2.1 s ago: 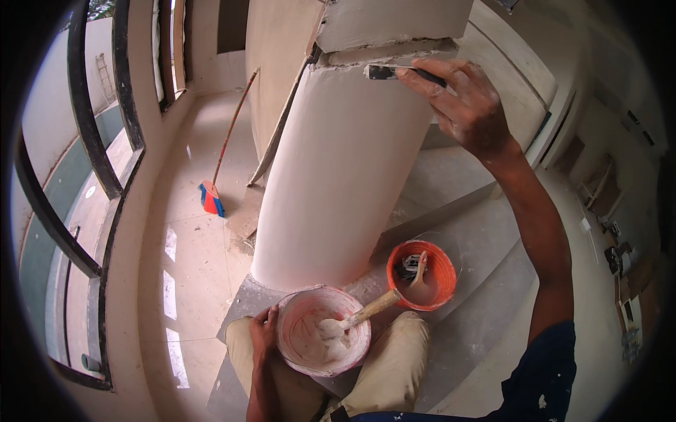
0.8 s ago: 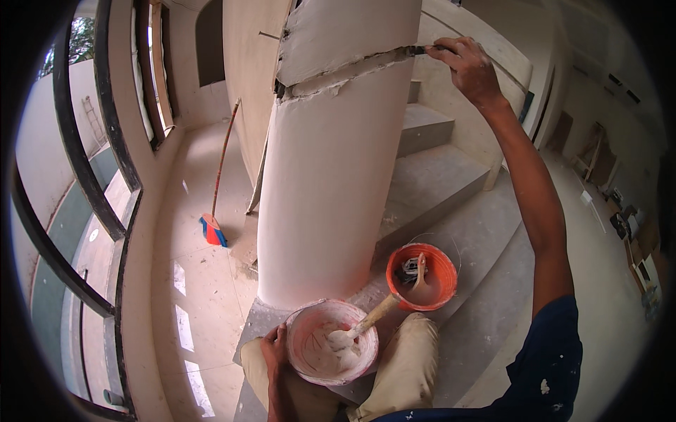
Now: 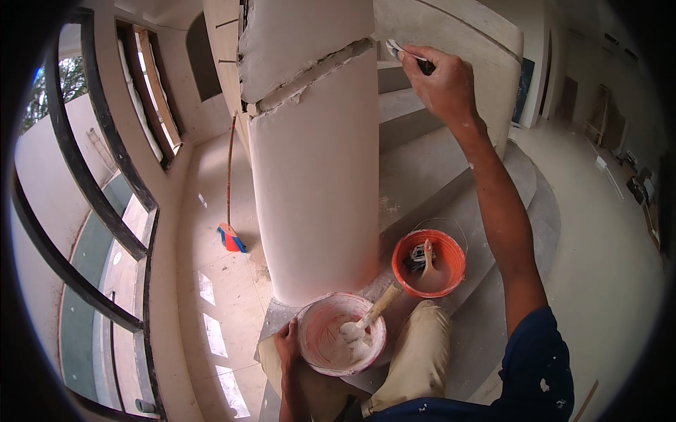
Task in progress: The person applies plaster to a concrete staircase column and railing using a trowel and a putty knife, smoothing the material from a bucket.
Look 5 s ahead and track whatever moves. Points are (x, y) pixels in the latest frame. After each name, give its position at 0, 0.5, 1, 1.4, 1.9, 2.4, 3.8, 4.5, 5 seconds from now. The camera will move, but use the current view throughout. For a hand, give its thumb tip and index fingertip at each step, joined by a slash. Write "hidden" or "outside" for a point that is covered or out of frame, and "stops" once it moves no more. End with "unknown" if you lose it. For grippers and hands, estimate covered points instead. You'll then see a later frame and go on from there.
small black-handled putty knife: (409, 56) (341, 64) (256, 129) (354, 268) (368, 256) (382, 243) (392, 44) (326, 71) (364, 53)
pink plaster-coated bucket: (341, 334) (343, 332) (345, 332) (344, 333) (365, 340) (347, 336) stops
left hand: (293, 320)/(296, 321) (296, 319)/(298, 320) (297, 319)/(299, 321) (296, 321)/(300, 322) (331, 327)/(331, 322) (299, 328)/(303, 327) (293, 327)/(297, 327) (292, 327)/(296, 329) (292, 327)/(298, 332)
right hand: (406, 57)/(407, 51) (333, 63)/(340, 70) (252, 137)/(262, 136) (357, 269)/(354, 258) (368, 362)/(365, 361) (400, 246)/(383, 239) (383, 42)/(389, 46) (315, 65)/(326, 63) (353, 48)/(357, 53)

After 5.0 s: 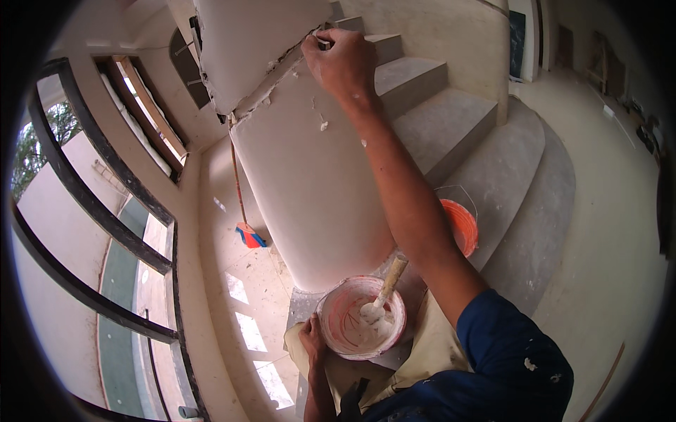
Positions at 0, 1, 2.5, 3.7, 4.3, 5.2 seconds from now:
small black-handled putty knife: (322, 42) (386, 261) (381, 321) (392, 122) (329, 27) (343, 27)
pink plaster-coated bucket: (361, 318) (377, 318) (377, 315) (366, 315) stops
left hand: (313, 315)/(320, 319) (332, 311)/(335, 309) (333, 310)/(333, 308) (317, 312)/(321, 312) stops
right hand: (309, 41)/(316, 44) (384, 269)/(382, 251) (386, 324)/(384, 321) (407, 137)/(399, 116) (349, 25)/(338, 23) (330, 27)/(340, 28)

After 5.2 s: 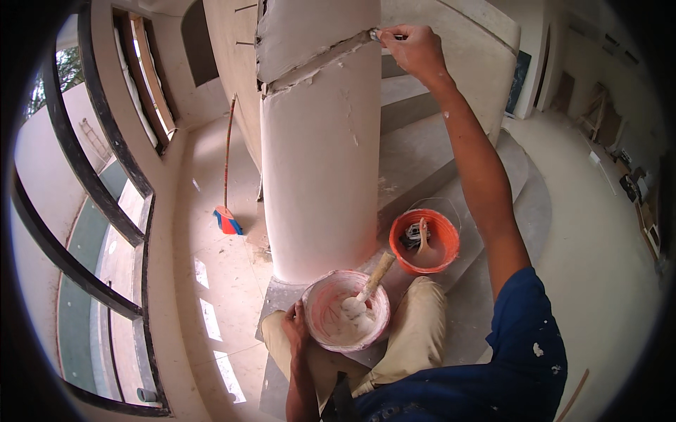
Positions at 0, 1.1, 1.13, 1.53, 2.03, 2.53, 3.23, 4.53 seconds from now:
small black-handled putty knife: (387, 36) (362, 320) (357, 330) (346, 328) (332, 325) (346, 138) hidden (410, 21)
right hand: (377, 33)/(382, 36) (362, 322)/(361, 315) (359, 329)/(358, 323) (356, 338)/(356, 336) (340, 320)/(335, 326) (367, 152)/(357, 137) (286, 91)/(284, 87) (427, 28)/(412, 20)

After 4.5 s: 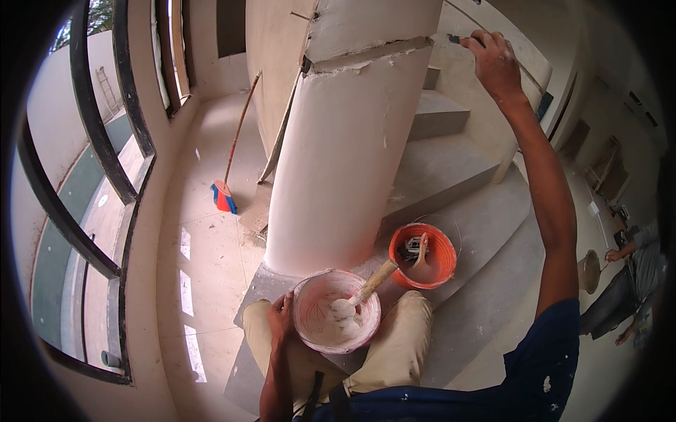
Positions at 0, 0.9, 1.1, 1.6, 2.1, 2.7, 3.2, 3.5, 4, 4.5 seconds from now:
small black-handled putty knife: (458, 40) (345, 332) (343, 342) (388, 250) (444, 48) (411, 34) (451, 40) (428, 39) (417, 44) (433, 42)
pink plaster-coated bucket: (335, 311) (353, 316) (354, 317) (326, 314) stops
left hand: (287, 294)/(289, 294) (314, 298)/(311, 294) (315, 298)/(312, 294) (280, 300)/(281, 300) (275, 300)/(274, 302) (277, 299)/(275, 301) (278, 298)/(277, 306) stops
right hand: (473, 51)/(461, 39) (350, 338)/(345, 337) (349, 342)/(342, 344) (402, 258)/(389, 254) (447, 50)/(442, 53) (406, 33)/(413, 38) (442, 36)/(441, 41) (421, 36)/(423, 37) (410, 43)/(412, 43) (429, 37)/(430, 41)

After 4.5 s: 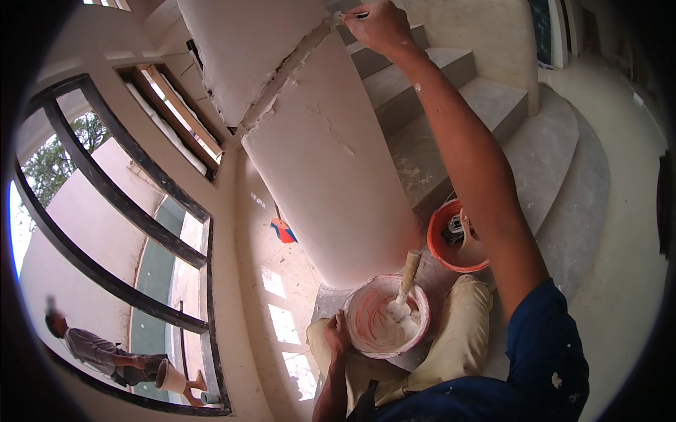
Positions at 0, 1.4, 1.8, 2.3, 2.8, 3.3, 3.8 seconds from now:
small black-handled putty knife: (351, 16) (317, 41) (258, 136) (247, 148) (391, 302) (407, 337) (464, 243)
right hand: (340, 16)/(350, 16) (308, 51)/(318, 48) (256, 141)/(266, 128) (244, 163)/(250, 146) (386, 307)/(386, 298) (403, 342)/(411, 335) (460, 248)/(465, 240)

